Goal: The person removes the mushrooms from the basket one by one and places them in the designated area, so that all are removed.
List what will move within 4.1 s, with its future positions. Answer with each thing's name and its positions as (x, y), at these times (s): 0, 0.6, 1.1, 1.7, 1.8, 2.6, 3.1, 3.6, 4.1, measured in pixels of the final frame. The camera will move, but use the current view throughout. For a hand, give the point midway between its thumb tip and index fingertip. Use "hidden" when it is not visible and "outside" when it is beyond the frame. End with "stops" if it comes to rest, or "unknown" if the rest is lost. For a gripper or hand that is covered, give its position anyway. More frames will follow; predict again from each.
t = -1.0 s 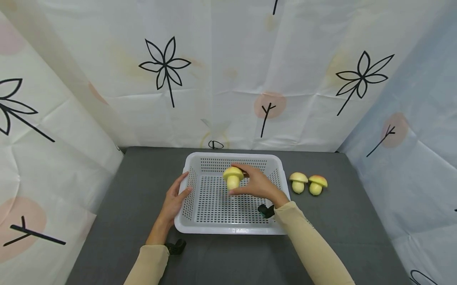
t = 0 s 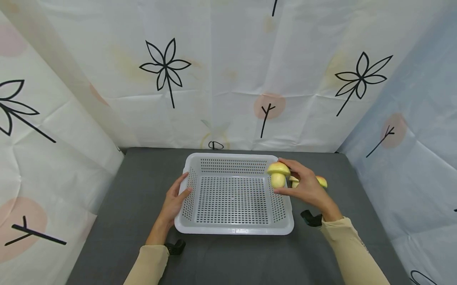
yellow toy mushroom: (278, 174) (302, 174) (323, 172) (341, 181) (341, 182) (335, 187) stops
right hand: (276, 176) (301, 176) (322, 173) (340, 181) (340, 182) (336, 189) (336, 189) (337, 189) (338, 185)

